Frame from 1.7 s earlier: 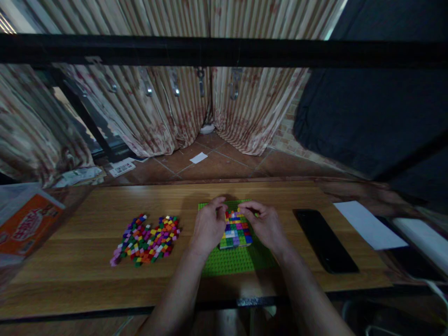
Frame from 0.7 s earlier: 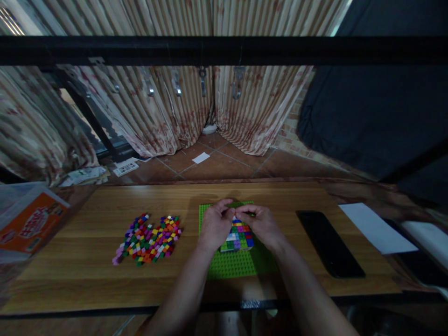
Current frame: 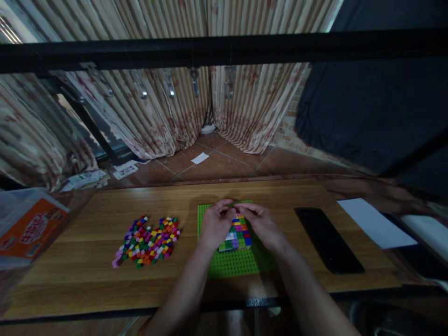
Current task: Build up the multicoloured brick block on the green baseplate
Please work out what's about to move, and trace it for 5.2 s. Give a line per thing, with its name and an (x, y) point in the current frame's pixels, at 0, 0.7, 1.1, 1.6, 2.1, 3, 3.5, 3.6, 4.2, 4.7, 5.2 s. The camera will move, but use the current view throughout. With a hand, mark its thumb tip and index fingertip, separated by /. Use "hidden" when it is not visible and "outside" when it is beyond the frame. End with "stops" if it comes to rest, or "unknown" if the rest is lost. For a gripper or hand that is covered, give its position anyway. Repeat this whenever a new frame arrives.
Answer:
small red brick: hidden hidden hidden hidden (176, 233) (246, 209) (237, 214) (237, 215) (233, 214) (240, 214) (240, 210)
left hand: (235, 211)/(236, 202) (236, 213)/(237, 204) (187, 196)/(192, 190) (128, 202)/(132, 198) (164, 203)/(167, 203) (210, 207)/(215, 202) (219, 211)/(229, 207) (220, 212)/(230, 209) (222, 213)/(233, 213) (222, 209)/(228, 205) (225, 210)/(221, 199)
right hand: (238, 207)/(232, 208) (244, 208)/(244, 206) (210, 211)/(211, 204) (168, 260)/(170, 256) (173, 237)/(175, 237) (246, 210)/(244, 211) (241, 214)/(232, 197) (241, 214)/(233, 195) (238, 213)/(233, 195) (240, 212)/(238, 194) (226, 216)/(219, 210)

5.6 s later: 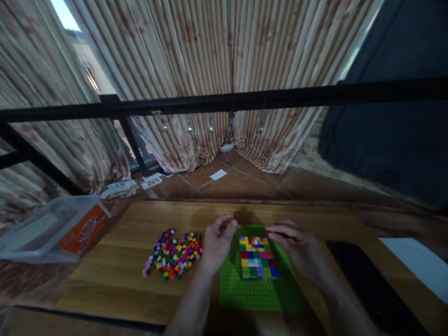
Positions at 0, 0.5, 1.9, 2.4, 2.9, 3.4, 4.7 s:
small red brick: (268, 232) (261, 243) hidden hidden hidden hidden hidden
small pink brick: hidden hidden hidden hidden (203, 253) (208, 248) (266, 243)
left hand: (240, 222)/(237, 219) (252, 235)/(258, 232) (260, 240)/(265, 238) (220, 217)/(224, 216) (181, 213)/(185, 212) (188, 215)/(191, 215) (263, 239)/(265, 233)
right hand: (271, 235)/(265, 234) (264, 245)/(260, 246) (273, 236)/(271, 232) (243, 242)/(242, 239) (209, 256)/(204, 249) (212, 248)/(207, 254) (265, 243)/(266, 246)

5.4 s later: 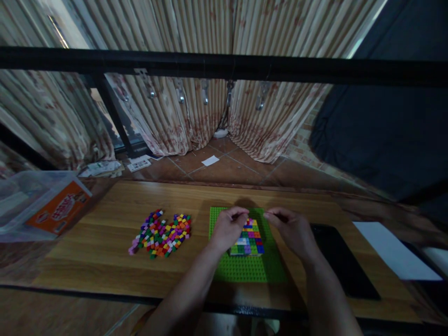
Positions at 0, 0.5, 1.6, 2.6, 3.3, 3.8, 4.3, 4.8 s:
small magenta brick: hidden hidden (184, 237) (252, 220) (251, 219) hidden hidden hidden
left hand: (247, 216)/(252, 214) (208, 193)/(211, 195) (171, 192)/(174, 193) (237, 210)/(242, 207) (248, 215)/(254, 210) (251, 219)/(255, 211) (251, 217)/(254, 210) (227, 202)/(230, 199)
right hand: (264, 214)/(264, 218) (243, 216)/(242, 218) (187, 238)/(183, 241) (255, 220)/(250, 220) (254, 218)/(248, 219) (253, 219)/(252, 208) (259, 217)/(260, 206) (259, 205)/(260, 200)

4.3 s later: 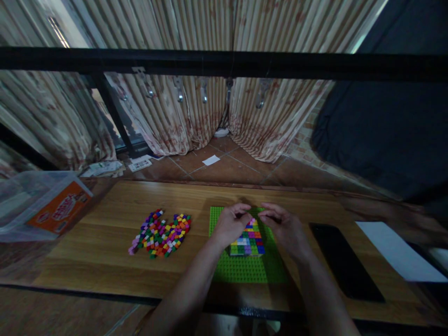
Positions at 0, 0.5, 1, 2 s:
left hand: (251, 218)/(254, 210) (228, 202)/(231, 199) (132, 190)/(134, 187) (103, 198)/(106, 195)
right hand: (260, 217)/(260, 206) (259, 206)/(261, 200) (178, 235)/(171, 237) (166, 231)/(163, 236)

